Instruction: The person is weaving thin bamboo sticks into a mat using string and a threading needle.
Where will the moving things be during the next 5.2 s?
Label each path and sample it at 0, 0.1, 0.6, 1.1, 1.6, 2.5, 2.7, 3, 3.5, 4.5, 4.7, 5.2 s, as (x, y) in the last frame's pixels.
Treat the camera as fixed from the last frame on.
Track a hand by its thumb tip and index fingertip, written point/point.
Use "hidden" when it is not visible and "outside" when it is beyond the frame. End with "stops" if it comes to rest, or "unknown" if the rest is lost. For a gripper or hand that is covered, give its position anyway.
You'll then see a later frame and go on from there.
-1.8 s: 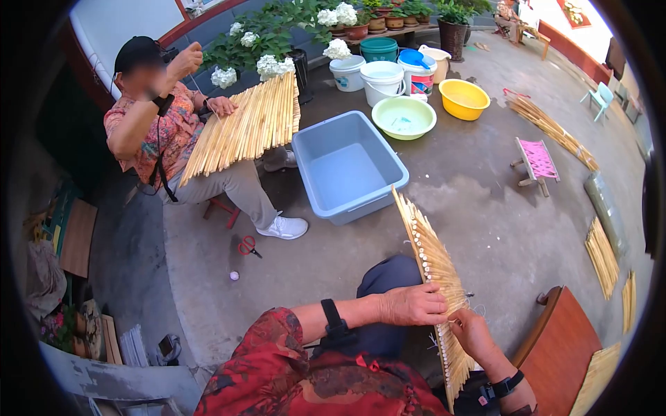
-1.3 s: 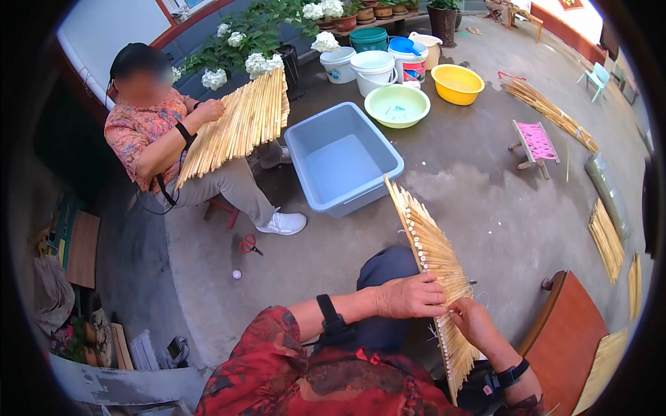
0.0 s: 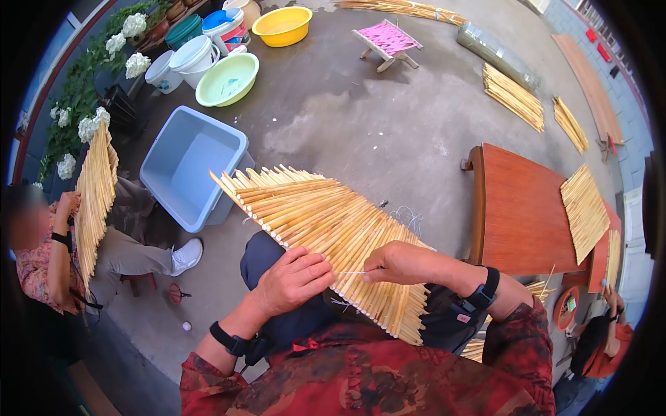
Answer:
woven bamboo stick mat: (335, 239) (332, 237) (326, 231) (314, 227) (347, 277) stops
white string with threading needle: (352, 272) (353, 272) (338, 260) (375, 269) (420, 279) (419, 167) (469, 262) (461, 236) (441, 187) (456, 242) (459, 253) (471, 217)
left hand: (321, 282)/(331, 275) (321, 282)/(331, 276) (322, 284)/(333, 275) (327, 287)/(335, 274) (406, 286)/(412, 255) (275, 164)/(271, 149) (409, 194)/(404, 160) (481, 259)/(472, 237) (310, 174)/(307, 175) (483, 256)/(490, 226) (466, 263)/(466, 243) (437, 249)/(426, 246)
right hand: (365, 277)/(371, 280) (363, 264)/(368, 277) (345, 233)/(344, 262) (356, 216)/(354, 243) (443, 271)/(445, 273) (567, 203)/(558, 207) (504, 223)/(501, 223) (480, 249)/(479, 242) (513, 202)/(510, 206) (478, 252)/(476, 240) (480, 258)/(477, 246) (518, 207)/(506, 206)

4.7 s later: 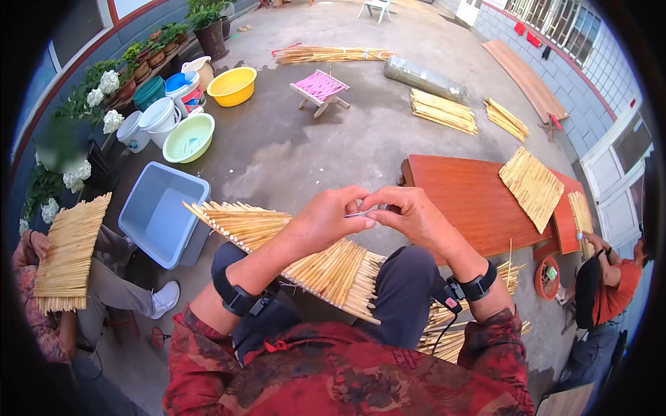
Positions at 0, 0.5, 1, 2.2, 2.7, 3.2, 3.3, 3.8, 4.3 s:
woven bamboo stick mat: (317, 265) (317, 265) (317, 265) (273, 235) (269, 228) (269, 228) (269, 228) (260, 225) (258, 230)
white string with threading needle: (357, 213) (355, 185) (371, 164) (282, 255) (280, 260) (280, 260) (279, 259) hidden hidden
left hand: (364, 218)/(363, 207) (333, 208)/(327, 210) (293, 206)/(292, 208) (264, 259)/(267, 249) (264, 259)/(265, 250) unknown
right hand: (373, 212)/(371, 206) (394, 170)/(386, 174) (499, 114)/(489, 109) (291, 256)/(289, 254) (294, 261)/(285, 259) (294, 260)/(284, 259) (293, 257)/(284, 257) (290, 254)/(286, 254) (297, 249)/(287, 249)

